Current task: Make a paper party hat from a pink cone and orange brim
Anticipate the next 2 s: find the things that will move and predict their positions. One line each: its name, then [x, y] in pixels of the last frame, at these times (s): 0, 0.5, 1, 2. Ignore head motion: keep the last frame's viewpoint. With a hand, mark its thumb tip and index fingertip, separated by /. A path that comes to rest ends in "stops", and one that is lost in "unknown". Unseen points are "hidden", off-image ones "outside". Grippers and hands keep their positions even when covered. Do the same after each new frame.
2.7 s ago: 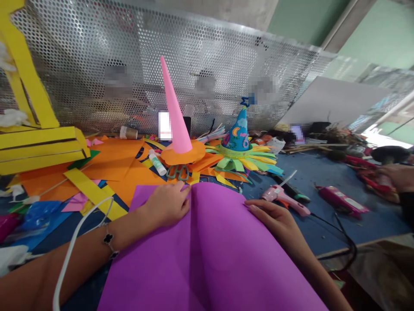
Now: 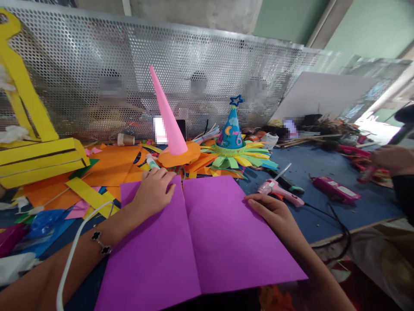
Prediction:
purple paper sheet: [194, 231] [191, 224] [192, 226] [201, 220]
left hand: [174, 183]/[175, 177] [179, 198]/[182, 196] [180, 199]/[184, 196] [188, 212]/[190, 209]
right hand: [246, 199]/[243, 201] [243, 194]/[241, 196] [248, 207]/[245, 205] [250, 196]/[249, 196]

